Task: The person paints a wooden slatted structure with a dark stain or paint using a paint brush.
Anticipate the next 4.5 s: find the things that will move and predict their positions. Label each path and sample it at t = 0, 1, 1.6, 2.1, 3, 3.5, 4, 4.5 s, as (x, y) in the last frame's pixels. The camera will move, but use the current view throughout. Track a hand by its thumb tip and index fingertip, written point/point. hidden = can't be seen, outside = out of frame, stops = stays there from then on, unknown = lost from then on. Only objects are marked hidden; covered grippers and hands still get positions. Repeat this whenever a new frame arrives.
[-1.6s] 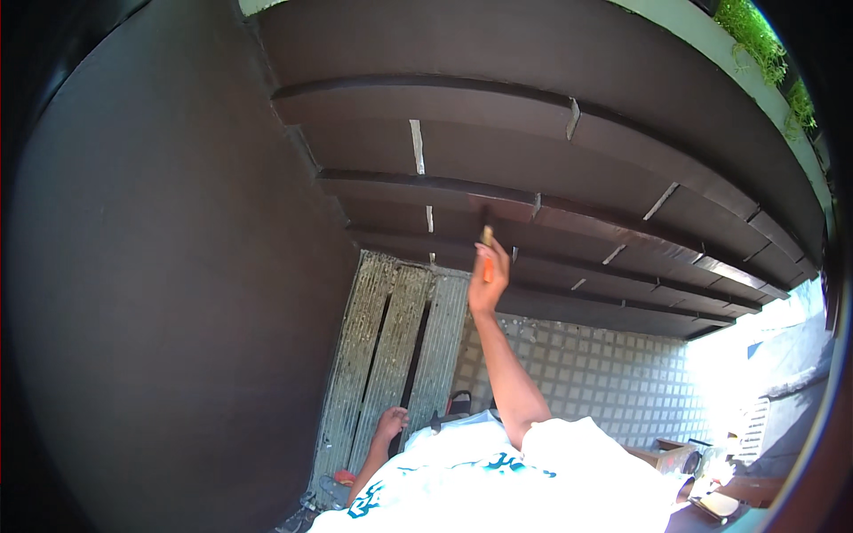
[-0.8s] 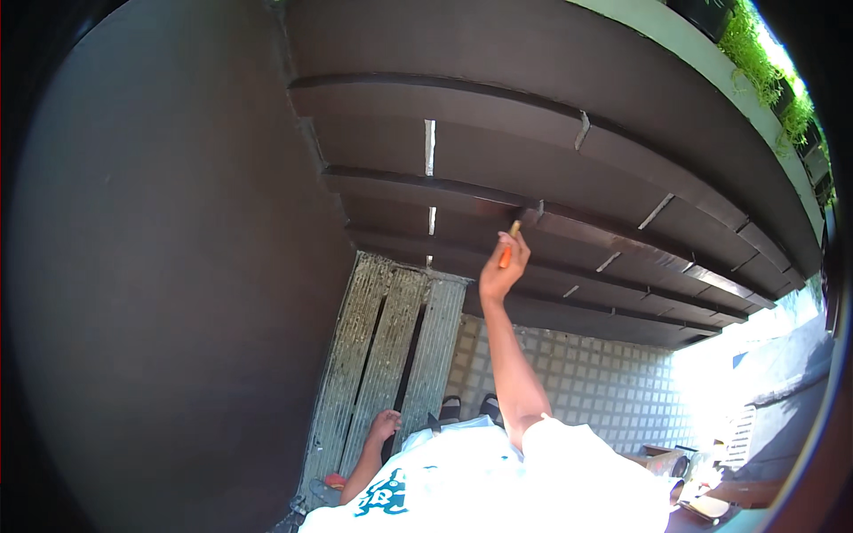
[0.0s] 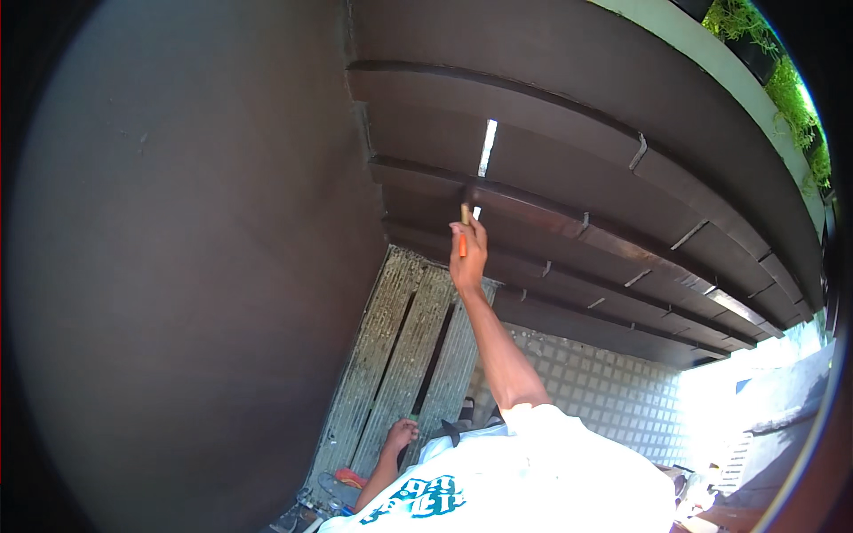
paint brush with orange-tipped wooden handle: (465, 220) (494, 227) (406, 209) (484, 225) (447, 220) (379, 193) (501, 223) (456, 222)
left hand: (410, 427)/(416, 425) (405, 422)/(410, 423) (406, 427)/(411, 427) (405, 430)/(409, 429) (401, 429)/(406, 428) (402, 428)/(407, 427) (398, 432)/(403, 432) (385, 420)/(390, 419)
right hand: (460, 231)/(459, 225) (492, 237)/(489, 230) (404, 218)/(402, 213) (470, 228)/(471, 222) (432, 225)/(431, 217) (376, 204)/(374, 199) (497, 235)/(497, 226) (455, 234)/(453, 227)

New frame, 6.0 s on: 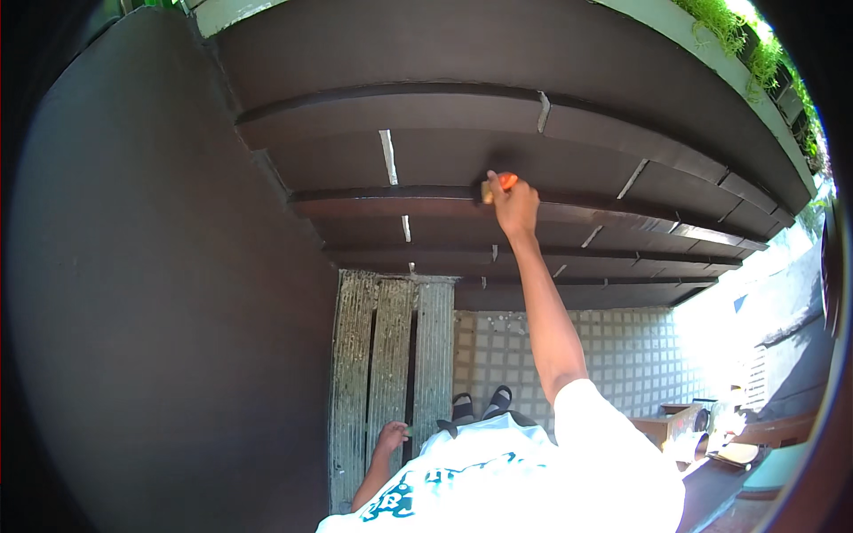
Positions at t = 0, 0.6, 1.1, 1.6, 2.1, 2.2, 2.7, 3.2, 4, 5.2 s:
paint brush with orange-tipped wooden handle: (492, 191) (485, 175) (507, 168) (483, 182) (455, 168) (435, 178) (454, 163) (494, 171) (446, 171) (366, 182)
left hand: (401, 426)/(406, 426) (412, 430)/(418, 427) (420, 430)/(426, 425) (429, 428)/(434, 426) (414, 423)/(419, 419) (415, 419)/(420, 417) (417, 426)/(421, 425) (408, 415)/(413, 414) stops
right hand: (492, 174)/(497, 183) (476, 163)/(487, 173) (500, 159)/(509, 170) (483, 162)/(490, 174) (448, 161)/(460, 170) (442, 160)/(450, 170) (448, 159)/(462, 166) (485, 150)/(496, 160) (434, 154)/(447, 160) (371, 165)/(377, 171)

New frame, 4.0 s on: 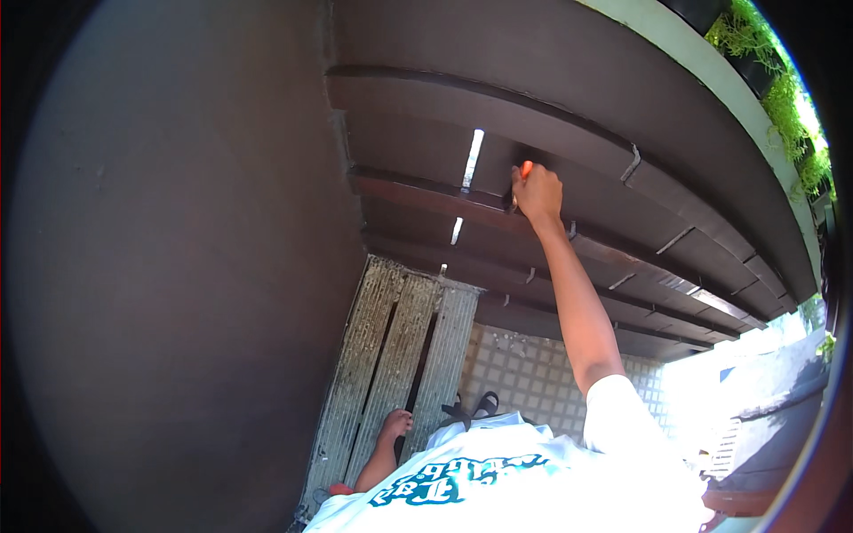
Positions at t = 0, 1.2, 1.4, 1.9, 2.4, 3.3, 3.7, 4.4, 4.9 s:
paint brush with orange-tipped wooden handle: (518, 188) (437, 177) (498, 185) (411, 171) (412, 150) (369, 153) (377, 143) (374, 140) (434, 178)
left hand: (407, 417)/(411, 415) (408, 420)/(410, 419) (407, 419)/(408, 418) (409, 416)/(410, 416) (404, 424)/(405, 425) (403, 430)/(406, 427) (402, 436)/(406, 433) stops
right hand: (512, 169)/(521, 178) (447, 161)/(450, 169) (495, 165)/(501, 172) (416, 153)/(422, 163) (409, 149)/(422, 152) (361, 145)/(371, 148) (377, 149)/(388, 149) (368, 142)/(379, 146) (441, 164)/(442, 170)

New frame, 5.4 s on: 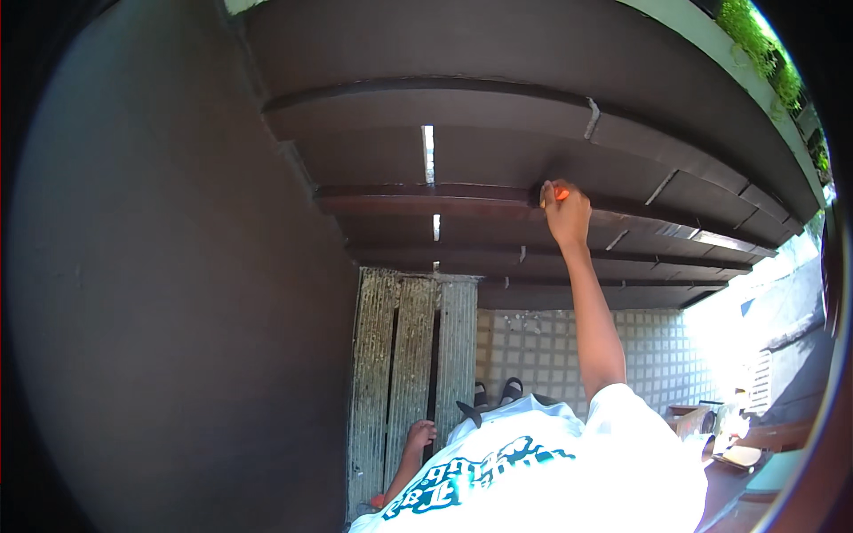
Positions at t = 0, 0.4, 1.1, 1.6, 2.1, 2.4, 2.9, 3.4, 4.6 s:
paint brush with orange-tipped wooden handle: (550, 197) (514, 241) (532, 236) (527, 237) (544, 242) (460, 238) (520, 246) (548, 253) (455, 237)
right hand: (547, 186)/(550, 190) (515, 242)/(515, 239) (536, 248)/(534, 239) (521, 248)/(522, 243) (537, 250)/(536, 245) (464, 252)/(466, 248) (512, 257)/(513, 256) (539, 261)/(539, 260) (456, 248)/(457, 244)

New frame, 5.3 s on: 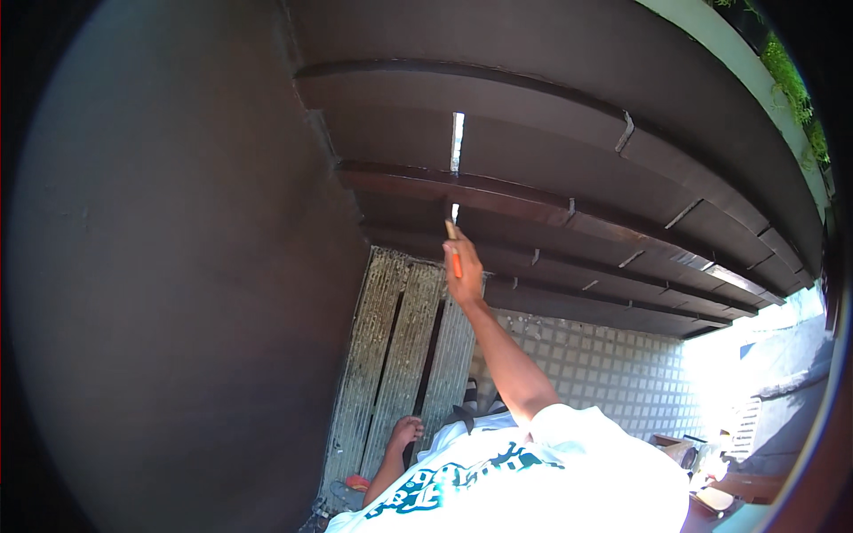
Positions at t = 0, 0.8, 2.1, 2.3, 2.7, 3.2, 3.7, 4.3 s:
paint brush with orange-tipped wooden handle: (452, 237) (422, 224) (475, 229) (406, 227) (483, 236) (403, 218) (467, 228) (485, 232)
right hand: (454, 247)/(455, 244) (423, 235)/(423, 232) (462, 236)/(465, 229) (403, 240)/(403, 233) (465, 244)/(463, 240) (395, 231)/(395, 226) (453, 235)/(456, 228) (482, 241)/(480, 236)

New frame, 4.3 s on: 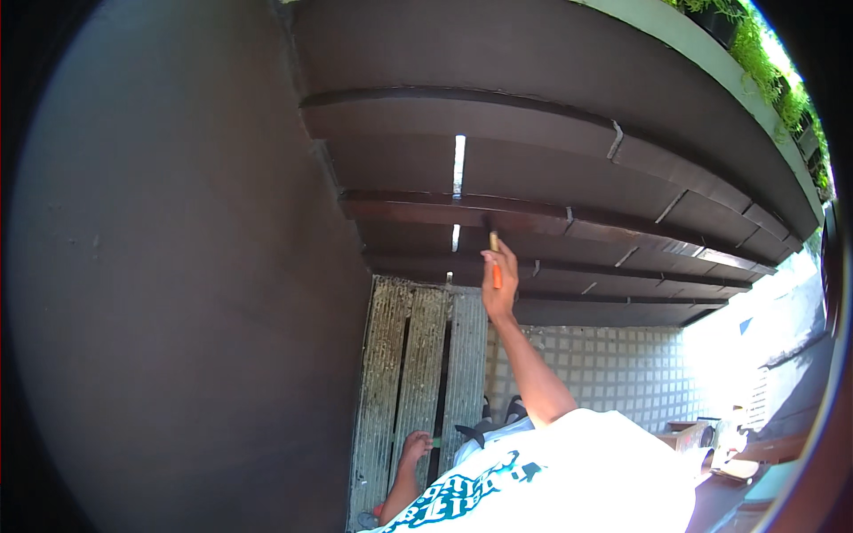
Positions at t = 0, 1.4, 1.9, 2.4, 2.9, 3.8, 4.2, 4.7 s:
paint brush with orange-tipped wooden handle: (493, 248) (497, 254) (516, 257) (535, 248) (469, 244) (434, 239) (395, 238) (418, 242)
left hand: (426, 435)/(429, 433) (438, 416)/(442, 416) (440, 418)/(444, 418) (433, 424)/(437, 423) (443, 427)/(446, 423) (431, 438)/(437, 434) (429, 447)/(436, 445) (430, 450)/(437, 449)
right hand: (491, 257)/(488, 253) (496, 267)/(493, 264) (510, 268)/(508, 265) (530, 257)/(526, 256) (462, 255)/(460, 253) (430, 249)/(429, 241) (388, 250)/(388, 241) (414, 254)/(412, 246)

